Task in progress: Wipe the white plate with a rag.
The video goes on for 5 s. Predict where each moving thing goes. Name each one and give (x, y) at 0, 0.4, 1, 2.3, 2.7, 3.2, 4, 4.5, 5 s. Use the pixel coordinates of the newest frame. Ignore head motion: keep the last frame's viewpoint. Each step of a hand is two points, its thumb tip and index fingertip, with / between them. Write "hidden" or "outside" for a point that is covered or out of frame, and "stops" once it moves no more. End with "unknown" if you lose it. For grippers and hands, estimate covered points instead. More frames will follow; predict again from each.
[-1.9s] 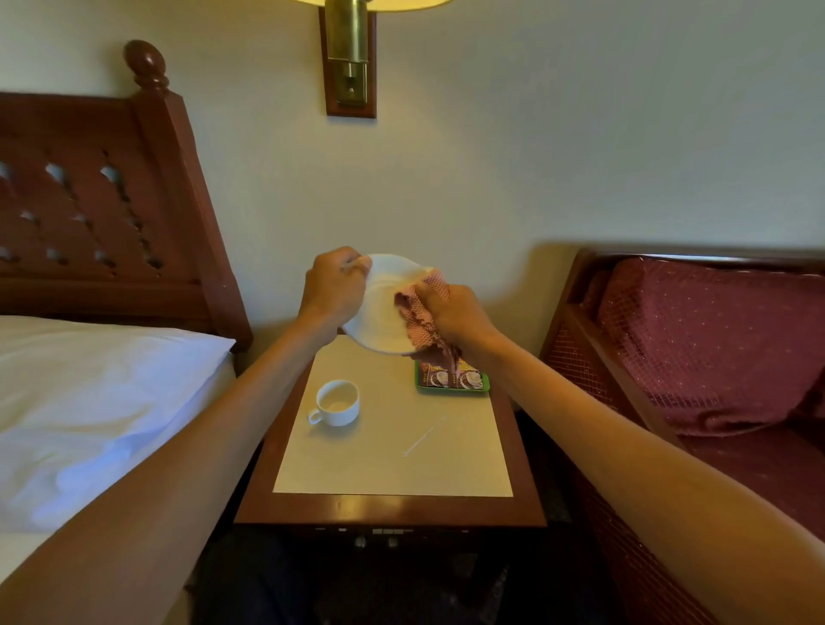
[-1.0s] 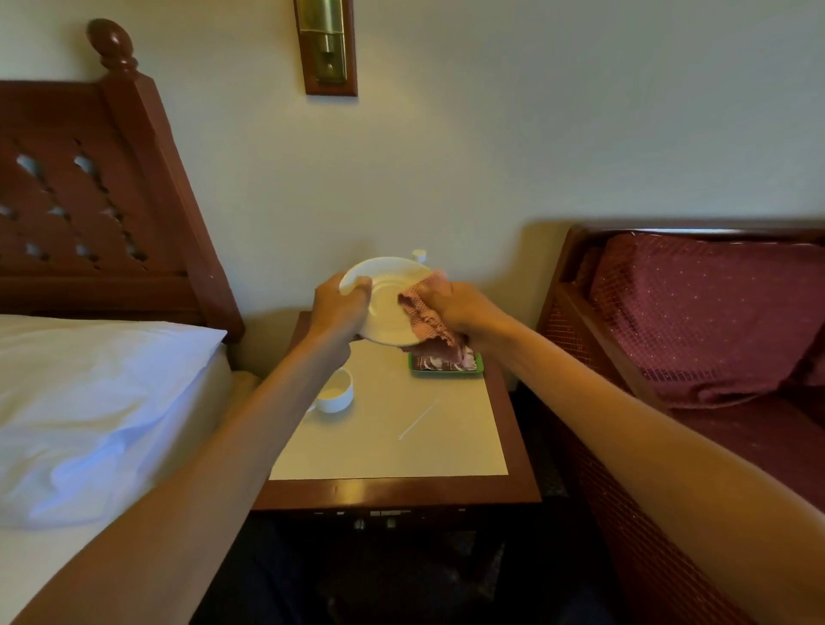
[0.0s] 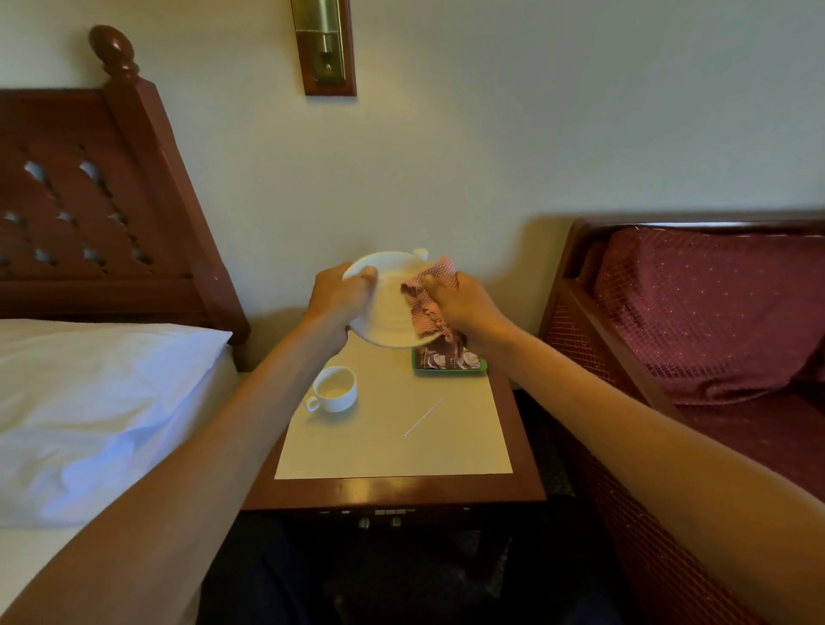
white plate: (394, 299) (389, 262) (395, 299) (409, 253) (391, 284) (396, 280) (401, 263) (425, 280) (424, 276)
pink rag: (428, 305) (426, 280) (428, 300) (429, 256) (418, 268) (412, 247) (421, 250) (450, 252) (446, 261)
left hand: (372, 266)/(377, 269) (354, 247)/(353, 259) (376, 278)/(375, 275) (396, 239)/(415, 251) (382, 254)/(409, 255) (391, 251)/(420, 249) (380, 242)/(403, 243) (399, 248)/(417, 254) (405, 236)/(421, 246)
right hand: (425, 275)/(425, 286) (423, 260)/(428, 266) (433, 273)/(428, 288) (416, 277)/(434, 235) (406, 288)/(413, 243) (413, 255)/(413, 225) (431, 256)/(430, 225) (454, 247)/(439, 256) (454, 248)/(442, 258)

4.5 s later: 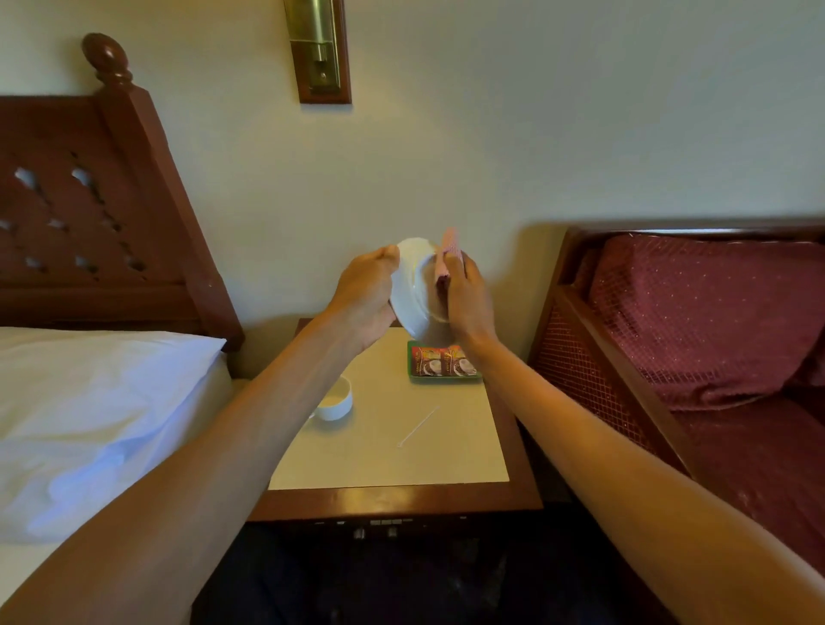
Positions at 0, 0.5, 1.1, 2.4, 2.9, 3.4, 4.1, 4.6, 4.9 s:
white plate: (420, 289) (419, 285) (417, 241) (418, 240) (405, 298) (406, 308) (407, 265) (411, 268) (430, 295)
pink rag: (445, 260) (441, 269) (434, 241) (433, 244) (453, 286) (436, 288) (442, 273) (449, 266) (463, 271)
left hand: (394, 257)/(412, 263) (399, 245)/(416, 254) (410, 246)/(437, 248) (405, 245)/(430, 246) (393, 245)/(389, 256) (385, 255)/(368, 258) (388, 222)/(378, 239) (376, 239)/(380, 253) (417, 251)/(418, 268)
right hand: (449, 255)/(434, 264) (449, 256)/(437, 265) (417, 264)/(431, 237) (413, 272)/(431, 239) (434, 240)/(432, 272) (429, 246)/(414, 281) (448, 239)/(432, 282) (450, 233)/(437, 268) (439, 237)/(444, 268)

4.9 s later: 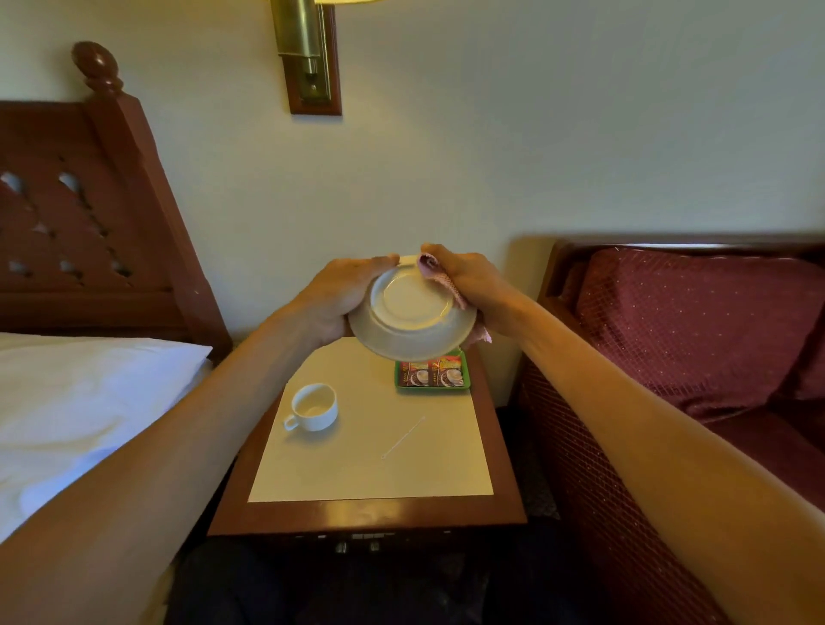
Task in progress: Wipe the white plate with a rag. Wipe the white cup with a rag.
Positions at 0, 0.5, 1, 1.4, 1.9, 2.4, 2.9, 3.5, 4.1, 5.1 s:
white plate: (411, 307) (405, 276) (408, 317) (414, 319) (412, 320) (405, 307) (400, 304) (410, 314) (451, 411) (447, 433)
pink rag: (445, 283) (442, 280) (436, 291) (444, 317) (444, 311) (419, 356) (443, 352) (459, 361) (509, 432) (481, 421)
left hand: (399, 262)/(400, 280) (370, 239)/(353, 257) (395, 270)/(394, 284) (385, 281)/(385, 300) (388, 284)/(389, 293) (361, 271)/(364, 290) (384, 266)/(389, 280) (390, 323)/(387, 304) (434, 437)/(428, 402) (413, 422)/(408, 414)
right hand: (421, 249)/(426, 280) (447, 254)/(423, 283) (435, 266)/(427, 298) (452, 298)/(433, 321) (441, 285)/(428, 321) (439, 303)/(414, 326) (455, 267)/(412, 332) (419, 330)/(431, 327) (478, 407)/(493, 410) (465, 394)/(470, 392)

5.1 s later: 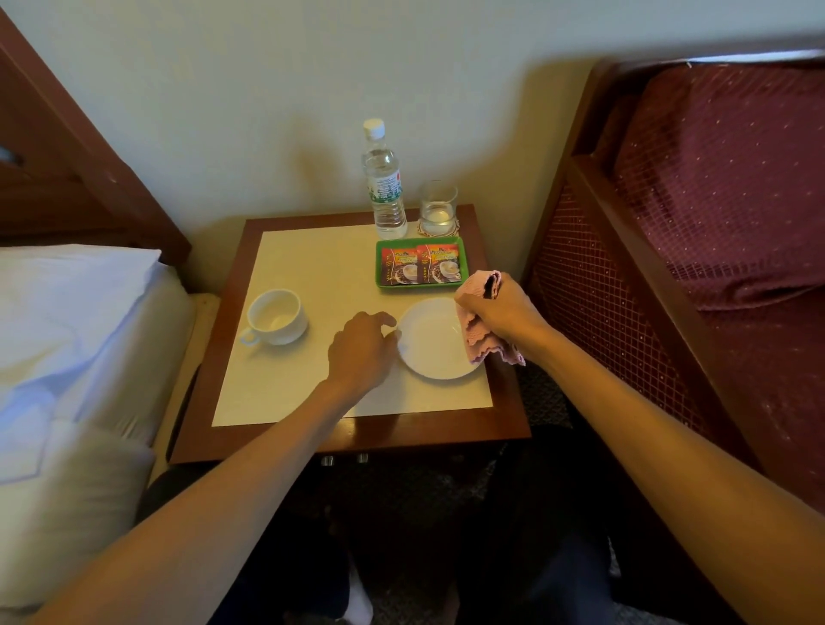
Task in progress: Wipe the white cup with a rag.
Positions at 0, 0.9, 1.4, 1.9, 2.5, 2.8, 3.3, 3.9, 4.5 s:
pink rag: (481, 325) (319, 315) (290, 309) (289, 285) (306, 307) (317, 303) (327, 289) (308, 254) (333, 269)
white cup: (276, 318) (276, 318) (276, 318) (276, 318) (276, 318) (276, 318) (277, 312) (251, 248) (289, 222)
left hand: (397, 330)/(392, 320) (289, 299)/(303, 306) (259, 304)/(262, 295) (210, 275)/(245, 269) (273, 308)/(276, 284) (259, 271)/(261, 257) (300, 332)/(266, 294) (274, 290)/(263, 215) (251, 176)/(293, 212)
right hand: (460, 294)/(467, 290) (322, 275)/(310, 281) (305, 295)/(309, 283) (344, 273)/(306, 259) (319, 311)/(318, 279) (307, 300)/(320, 302) (327, 289)/(316, 280) (282, 243)/(306, 270) (283, 246)/(323, 277)

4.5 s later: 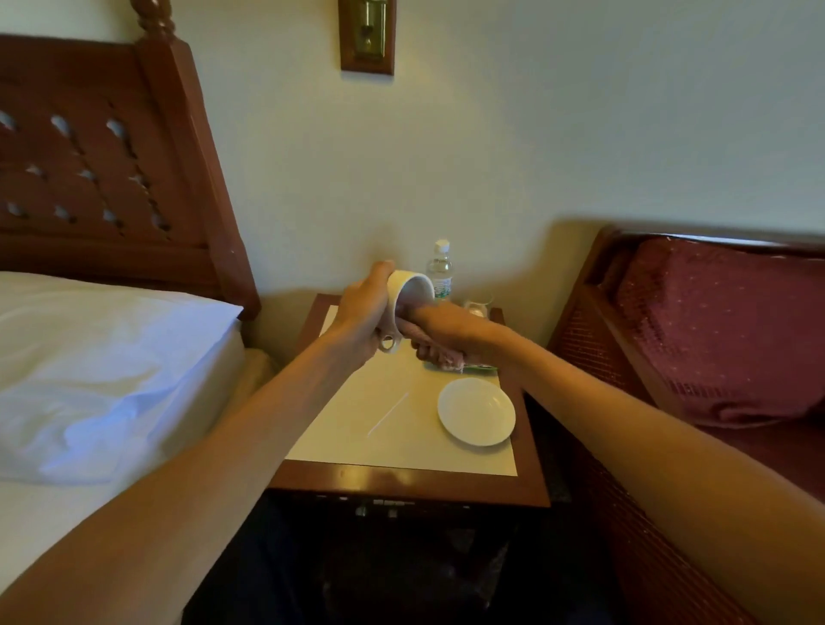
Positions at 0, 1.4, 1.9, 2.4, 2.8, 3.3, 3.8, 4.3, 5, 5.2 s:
pink rag: (425, 338) (446, 289) (439, 291) (441, 302) (433, 272) (436, 292) (437, 296) (430, 308) (464, 323) (462, 317)
white cup: (407, 303) (497, 292) (499, 286) (468, 277) (462, 268) (474, 261) (472, 256) (468, 266) (417, 290) (407, 285)
left hand: (391, 272)/(407, 297) (424, 244)/(456, 273) (427, 265)/(450, 275) (407, 254)/(434, 267) (409, 233)/(439, 257) (413, 231)/(439, 257) (430, 218)/(433, 245) (409, 240)/(427, 263) (381, 251)/(382, 269) (367, 245)/(379, 260)
right hand: (395, 317)/(417, 342) (435, 271)/(480, 280) (436, 270)/(466, 284) (414, 266)/(429, 310) (439, 249)/(469, 260) (421, 258)/(435, 297) (417, 253)/(426, 302) (404, 279)/(420, 319) (453, 276)/(453, 312) (446, 260)/(433, 315)

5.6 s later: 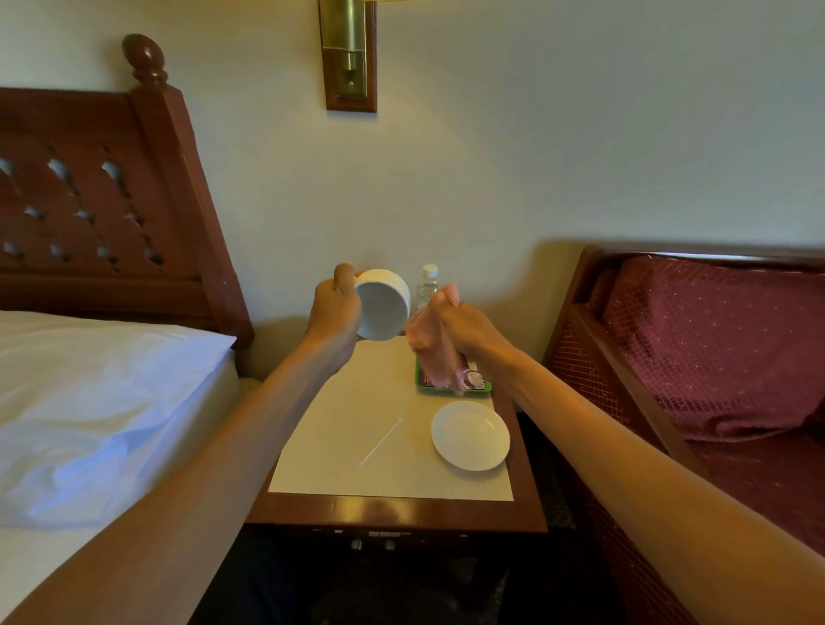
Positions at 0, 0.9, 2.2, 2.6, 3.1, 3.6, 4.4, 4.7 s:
pink rag: (437, 345) (447, 329) (452, 261) (468, 252) (461, 333) (466, 317) (439, 250) (439, 250)
white cup: (380, 304) (426, 310) (424, 275) (436, 270) (449, 294) (447, 287) (415, 257) (418, 246)
left hand: (348, 270)/(368, 279) (403, 283)/(395, 301) (407, 269)/(413, 293) (405, 257)/(408, 284) (401, 264)/(397, 293) (401, 255)/(395, 286) (404, 243)/(409, 275) (398, 241)/(404, 269)
right hand: (438, 290)/(424, 326) (451, 288)/(427, 301) (447, 257)/(458, 257) (468, 243)/(452, 263) (459, 246)/(427, 276) (464, 241)/(427, 267) (431, 250)/(455, 230) (427, 263)/(444, 229)

